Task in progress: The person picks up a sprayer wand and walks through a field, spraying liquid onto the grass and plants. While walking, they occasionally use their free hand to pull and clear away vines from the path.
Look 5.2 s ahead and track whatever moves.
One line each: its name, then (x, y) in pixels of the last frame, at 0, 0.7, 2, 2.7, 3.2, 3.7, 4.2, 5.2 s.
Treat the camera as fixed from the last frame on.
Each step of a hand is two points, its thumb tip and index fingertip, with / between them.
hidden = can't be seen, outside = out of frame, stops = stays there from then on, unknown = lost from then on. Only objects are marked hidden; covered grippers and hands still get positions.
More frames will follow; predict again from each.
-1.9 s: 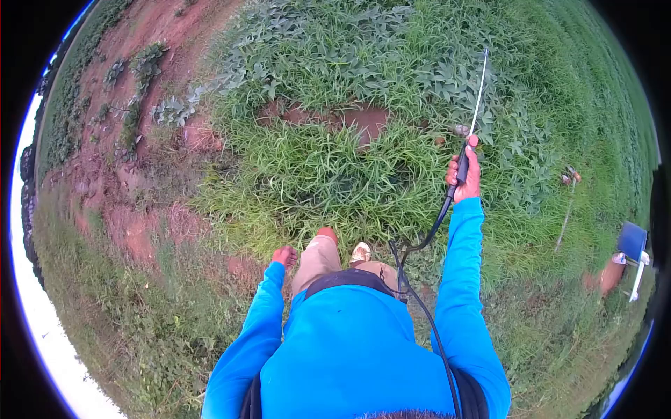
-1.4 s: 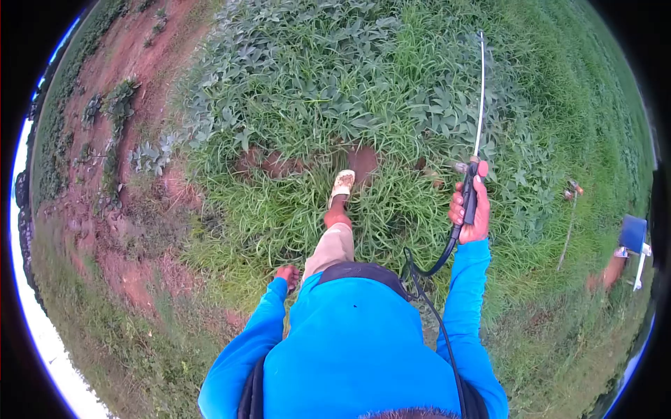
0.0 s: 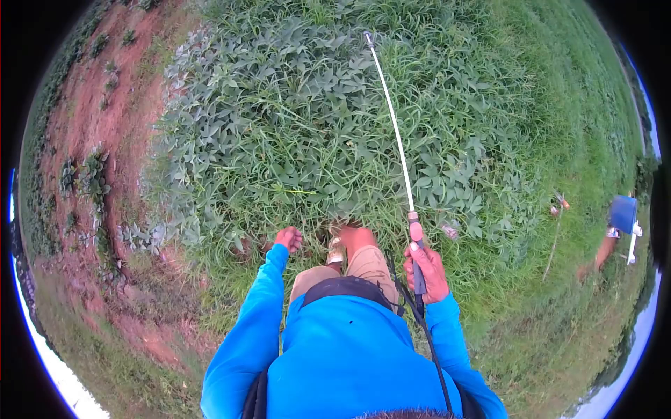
sprayer wand with black handle: (406, 178) (523, 168) (295, 54) (423, 18) (426, 5) outside outside outside
left hand: (293, 228)/(298, 234) (290, 202)/(294, 210) (278, 183)/(283, 191) (259, 156)/(265, 165) (267, 143)/(270, 151) (281, 96)/(285, 104) (277, 68)/(281, 74) (280, 59)/(283, 65)
right hand: (413, 249)/(408, 257) (521, 211)/(500, 205) (324, 89)/(322, 111) (423, 49)/(409, 62) (432, 31)/(416, 43) outside/(370, 6) outside outside

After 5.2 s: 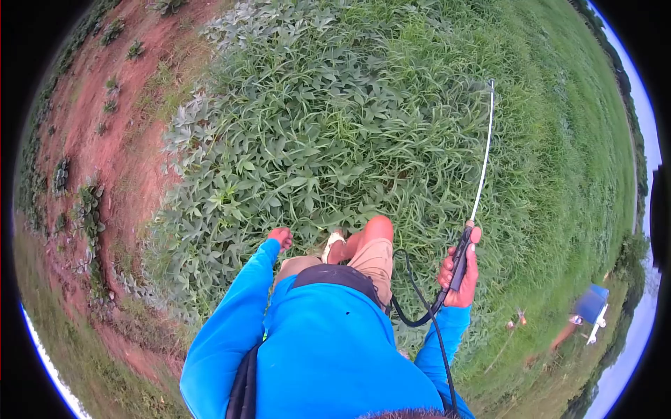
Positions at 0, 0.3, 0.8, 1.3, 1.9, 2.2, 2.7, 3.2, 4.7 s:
sprayer wand with black handle: (479, 194) (499, 185) (440, 138) (414, 98) (417, 31) (440, 39) (501, 70) (469, 45) outside
left hand: (289, 232)/(291, 237) (295, 223)/(297, 228) (285, 215)/(287, 222) (297, 197)/(299, 203) (310, 135)/(310, 145) (304, 123)/(307, 134) (309, 123)/(308, 132) (327, 100)/(328, 107) (345, 36)/(345, 43)
right hand: (477, 247)/(455, 251) (488, 232)/(466, 232) (453, 182)/(433, 190) (438, 138)/(420, 149) (438, 62)/(425, 72) (455, 68)/(443, 77) (503, 99)/(490, 103) (481, 72)/(471, 81) (454, 4)/(453, 10)

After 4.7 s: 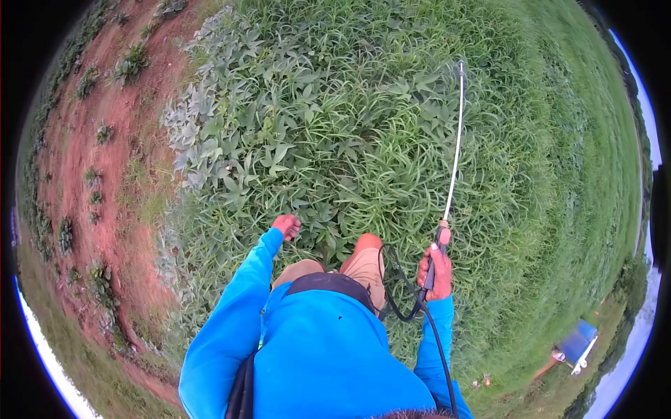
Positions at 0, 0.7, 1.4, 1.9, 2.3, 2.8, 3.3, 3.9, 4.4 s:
sprayer wand with black handle: (452, 191) (364, 206) (380, 206) (385, 206) (390, 205) (393, 207) (396, 210) (386, 204) (362, 85)
left hand: (295, 218)/(297, 224) (310, 114)/(315, 121) (324, 130)/(330, 138) (328, 139)/(331, 148) (333, 137)/(334, 146) (338, 139)/(340, 146) (341, 141)/(341, 145) (332, 133)/(329, 139) (308, 95)/(315, 108)
right hand: (435, 247)/(430, 257) (414, 315)/(419, 305) (461, 297)/(472, 287) (468, 297)/(479, 288) (469, 297)/(479, 289) (468, 300)/(479, 291) (468, 301)/(478, 295) (461, 296)/(471, 290) (404, 163)/(406, 164)

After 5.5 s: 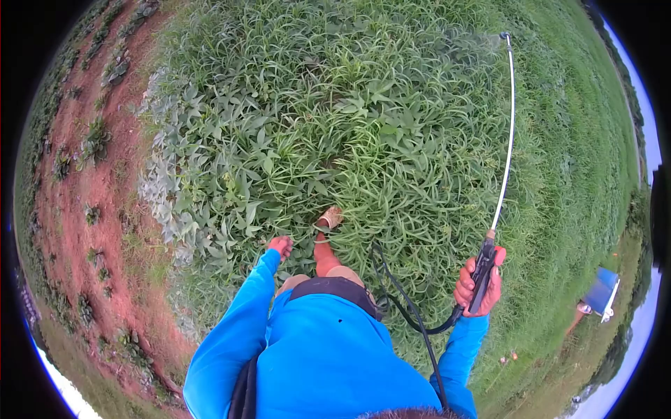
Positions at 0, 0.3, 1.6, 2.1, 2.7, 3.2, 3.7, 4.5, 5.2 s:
sprayer wand with black handle: (502, 194) (486, 122) outside outside outside outside outside outside outside
left hand: (288, 238)/(291, 243) (291, 246)/(293, 250) (249, 201)/(254, 209) (253, 179)/(254, 187) (281, 147)/(281, 154) (278, 107)/(280, 116) (271, 92)/(273, 100) (259, 89)/(263, 98) (276, 64)/(278, 70)
right hand: (499, 265)/(474, 266) (495, 164)/(470, 172) (283, 20)/(278, 42) (407, 10)/(397, 26) (477, 5)/(466, 14) outside outside outside outside

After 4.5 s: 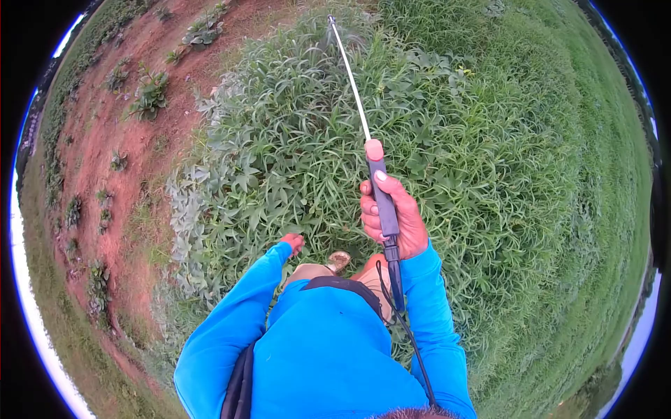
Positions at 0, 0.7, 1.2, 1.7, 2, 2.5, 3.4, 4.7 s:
sprayer wand with black handle: (366, 131) (516, 170) (572, 164) (552, 118) (520, 94) (477, 44) (477, 20) (543, 76)
left hand: (303, 237)/(303, 244) (333, 215)/(331, 221) (347, 173)/(345, 182) (347, 148)/(344, 157) (342, 139)/(342, 147) (345, 132)/(343, 141) (377, 72)/(376, 77) (392, 88)/(389, 94)
right hand: (383, 175)/(368, 191) (510, 203)/(496, 204) (559, 176)/(549, 173) (552, 139)/(543, 136) (524, 116)/(517, 115) (490, 71)/(484, 75) (495, 32)/(490, 36) (546, 87)/(537, 85)

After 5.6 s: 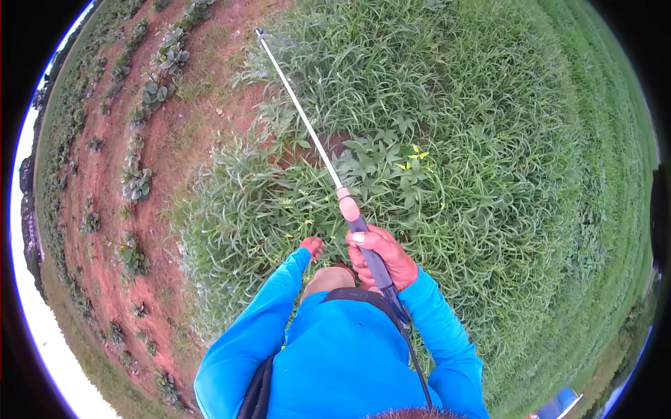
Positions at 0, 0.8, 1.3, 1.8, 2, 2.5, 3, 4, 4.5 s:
sprayer wand with black handle: (333, 175) (507, 180) (579, 200) (557, 160) (538, 135) (498, 82) (478, 46) (540, 35) outside
left hand: (320, 240)/(323, 246) (336, 220)/(336, 227) (361, 197)/(360, 204) (336, 215)/(335, 223) (341, 209)/(340, 217) (350, 192)/(352, 199) (352, 180)/(354, 187) (391, 104)/(390, 112) (384, 92)/(384, 100)
right hand: (358, 236)/(354, 244) (501, 236)/(491, 244) (566, 228)/(556, 228) (554, 189)/(543, 190) (541, 166)/(532, 171) (507, 113)/(500, 123) (489, 82)/(483, 92) (542, 52)/(534, 53) (507, 15)/(501, 17)

